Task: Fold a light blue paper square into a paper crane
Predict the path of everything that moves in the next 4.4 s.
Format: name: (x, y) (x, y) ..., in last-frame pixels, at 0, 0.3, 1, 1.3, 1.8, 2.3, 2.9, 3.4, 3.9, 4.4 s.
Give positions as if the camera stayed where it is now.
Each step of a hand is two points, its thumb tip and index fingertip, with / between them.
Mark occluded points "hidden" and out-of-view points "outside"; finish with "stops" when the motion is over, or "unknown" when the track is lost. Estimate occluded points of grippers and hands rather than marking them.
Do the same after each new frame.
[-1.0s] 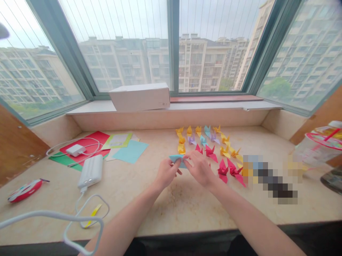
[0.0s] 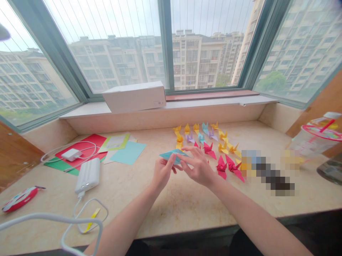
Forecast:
left hand: (176, 154)/(181, 160) (175, 154)/(180, 161) (181, 157)/(183, 161) (181, 158)/(184, 161) (178, 155)/(181, 161) (177, 154)/(179, 157) (179, 156)/(180, 156) (182, 159)/(183, 156) stops

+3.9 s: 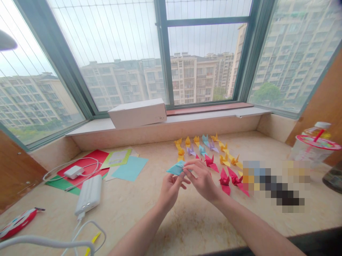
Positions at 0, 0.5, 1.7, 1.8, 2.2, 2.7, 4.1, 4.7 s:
light blue folded paper crane: (177, 169) (177, 169) (179, 168) (179, 168) (178, 168) (177, 169) (180, 169) (181, 174)

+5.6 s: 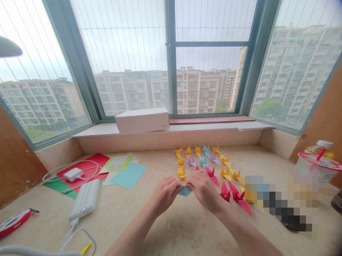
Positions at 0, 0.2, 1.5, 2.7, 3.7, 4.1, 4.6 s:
light blue folded paper crane: (184, 190) (183, 188) (183, 176) (182, 180) (182, 176) (181, 176) (182, 174)
left hand: (181, 187)/(183, 190) (181, 185)/(184, 186) (182, 183)/(182, 183) (185, 186)/(182, 185) (184, 183)/(182, 181) (181, 179)/(180, 176) (179, 181)/(180, 180)
right hand: (186, 183)/(185, 187) (187, 182)/(184, 182) (186, 187)/(185, 187) (185, 182)/(189, 179) (186, 179)/(187, 180) (186, 179)/(185, 180) (184, 183)/(181, 180)

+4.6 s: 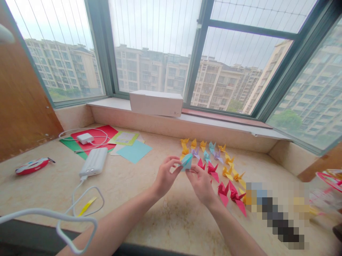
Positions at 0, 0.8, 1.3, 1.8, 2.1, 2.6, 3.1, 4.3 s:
light blue folded paper crane: (186, 161) (188, 170) (187, 167) (187, 169) (187, 168) (182, 162) (185, 167) (187, 170)
left hand: (182, 167)/(183, 166) (181, 169)/(184, 168) (186, 172)/(187, 174) (187, 171)/(183, 176) (188, 172)/(185, 177) (187, 170)/(188, 170) (187, 172)/(191, 169) (189, 173)/(192, 170)

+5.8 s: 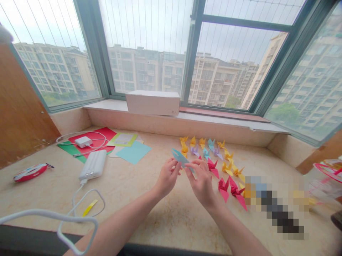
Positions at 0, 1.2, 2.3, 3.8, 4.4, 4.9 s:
light blue folded paper crane: (181, 159) (181, 161) (184, 167) (186, 166) stops
left hand: (182, 163)/(185, 168) (184, 167)/(186, 165) (188, 172)/(187, 169) (188, 166)/(182, 161) (186, 166)/(183, 165) (183, 166)/(183, 168)

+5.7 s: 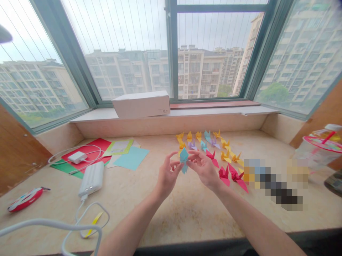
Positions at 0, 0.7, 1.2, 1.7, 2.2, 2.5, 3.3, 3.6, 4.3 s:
left hand: (183, 164)/(179, 156) (180, 165)/(182, 160) (183, 168)/(184, 165) (183, 165)/(183, 168) (184, 164)/(180, 158) (186, 164)/(185, 165) (189, 166)/(189, 171) (184, 162)/(181, 160) (186, 166)/(188, 162)
right hand: (187, 162)/(188, 153) (187, 166)/(183, 162) (188, 165)/(186, 165) (186, 163)/(186, 163) (187, 161)/(186, 153) (187, 161)/(187, 159) (191, 158)/(189, 160) (187, 163)/(184, 160) (188, 164)/(184, 161)

